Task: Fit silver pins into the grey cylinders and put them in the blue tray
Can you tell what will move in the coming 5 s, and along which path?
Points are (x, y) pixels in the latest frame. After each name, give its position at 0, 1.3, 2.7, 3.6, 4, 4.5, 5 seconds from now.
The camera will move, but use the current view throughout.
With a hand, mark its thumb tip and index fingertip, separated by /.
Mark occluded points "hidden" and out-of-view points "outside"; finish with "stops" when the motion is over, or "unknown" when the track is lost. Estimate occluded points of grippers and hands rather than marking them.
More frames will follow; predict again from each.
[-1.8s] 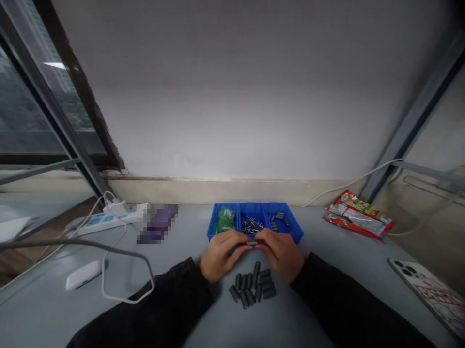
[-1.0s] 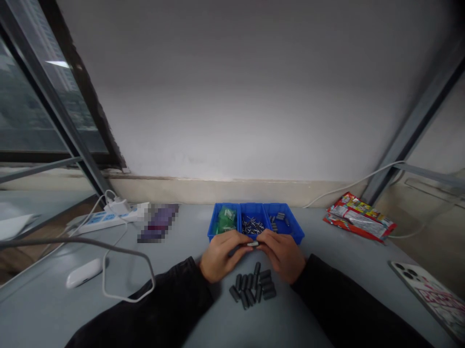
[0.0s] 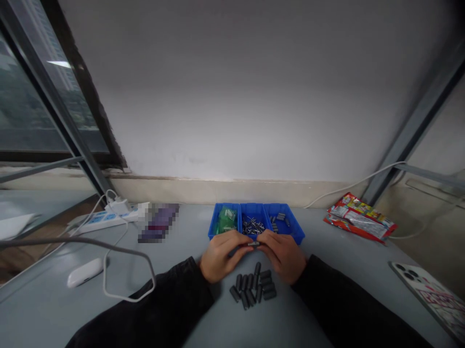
grey cylinder: (254, 244) (253, 244) (295, 209) hidden hidden hidden hidden
grey cylinder: (257, 269) (257, 269) (258, 267) (255, 264) (257, 256) (252, 249) (254, 248)
left hand: (250, 249)/(254, 244) (250, 249)/(253, 244) (258, 269)/(259, 263) (257, 269)/(254, 267) (256, 263)/(258, 263) (253, 252)/(254, 251) (252, 250)/(255, 248)
right hand: (260, 245)/(256, 244) (258, 247)/(256, 247) (291, 212)/(291, 208) (264, 240)/(260, 242) (260, 252)/(257, 251) (256, 253)/(256, 255) (257, 250)/(260, 249)

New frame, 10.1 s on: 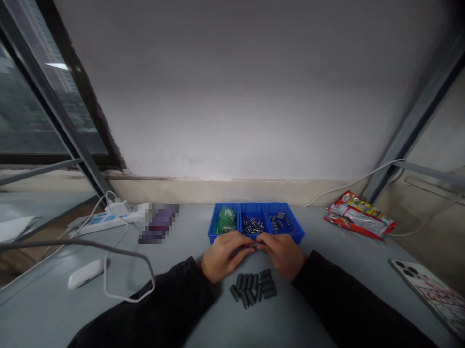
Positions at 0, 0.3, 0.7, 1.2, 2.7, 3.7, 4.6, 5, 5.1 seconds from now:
grey cylinder: (254, 245) (253, 244) (254, 244) (253, 245) (290, 214) hidden hidden hidden hidden
left hand: (251, 251)/(256, 246) (250, 248)/(255, 244) (251, 249)/(255, 244) (251, 251)/(255, 245) (260, 281)/(256, 273) (259, 280)/(254, 275) (263, 317)/(260, 279) (269, 319)/(272, 289) (269, 315)/(274, 292)
right hand: (258, 246)/(257, 247) (256, 248)/(255, 243) (258, 244)/(259, 246) (256, 246)/(259, 248) (286, 215)/(289, 217) (279, 219)/(275, 221) (273, 279)/(268, 270) (276, 276)/(273, 273) (275, 275)/(274, 272)

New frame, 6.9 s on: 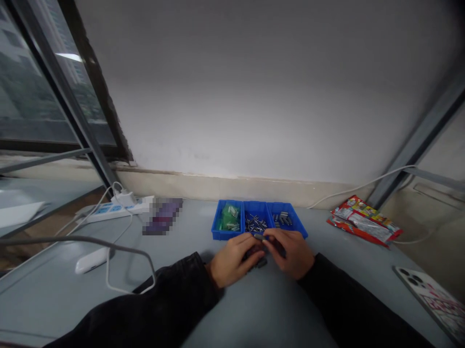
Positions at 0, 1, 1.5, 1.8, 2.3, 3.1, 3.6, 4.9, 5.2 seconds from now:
left hand: (263, 254)/(263, 252) (256, 246)/(257, 246) (257, 250)/(260, 245) (256, 248)/(257, 246) (255, 248)/(256, 246) (256, 248)/(259, 244) (255, 247)/(258, 243) (255, 246)/(257, 245) (256, 247)/(257, 247)

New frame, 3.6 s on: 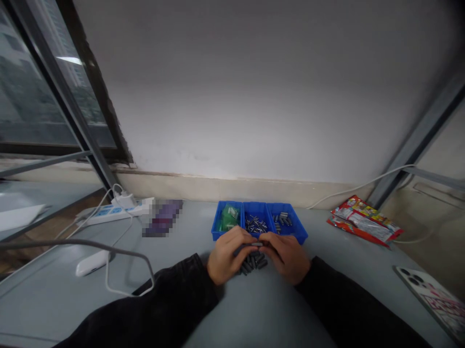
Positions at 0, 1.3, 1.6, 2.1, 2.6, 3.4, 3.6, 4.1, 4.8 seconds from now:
grey cylinder: (256, 244) (259, 243) (259, 244) (294, 210) (294, 214) hidden hidden hidden hidden
left hand: (255, 248)/(258, 244) (255, 247)/(257, 246) (256, 248)/(257, 248) (261, 261)/(262, 257) (261, 270)/(261, 258) (263, 271)/(261, 259) (262, 271)/(257, 263) (264, 272)/(264, 260) (259, 256)/(255, 254)
right hand: (262, 247)/(259, 244) (261, 246)/(258, 242) (261, 245)/(260, 247) (296, 212)/(296, 211) (296, 218)/(291, 216) (283, 222)/(281, 225) (283, 226)/(281, 232) (278, 226)/(280, 230) (265, 246)/(262, 247)

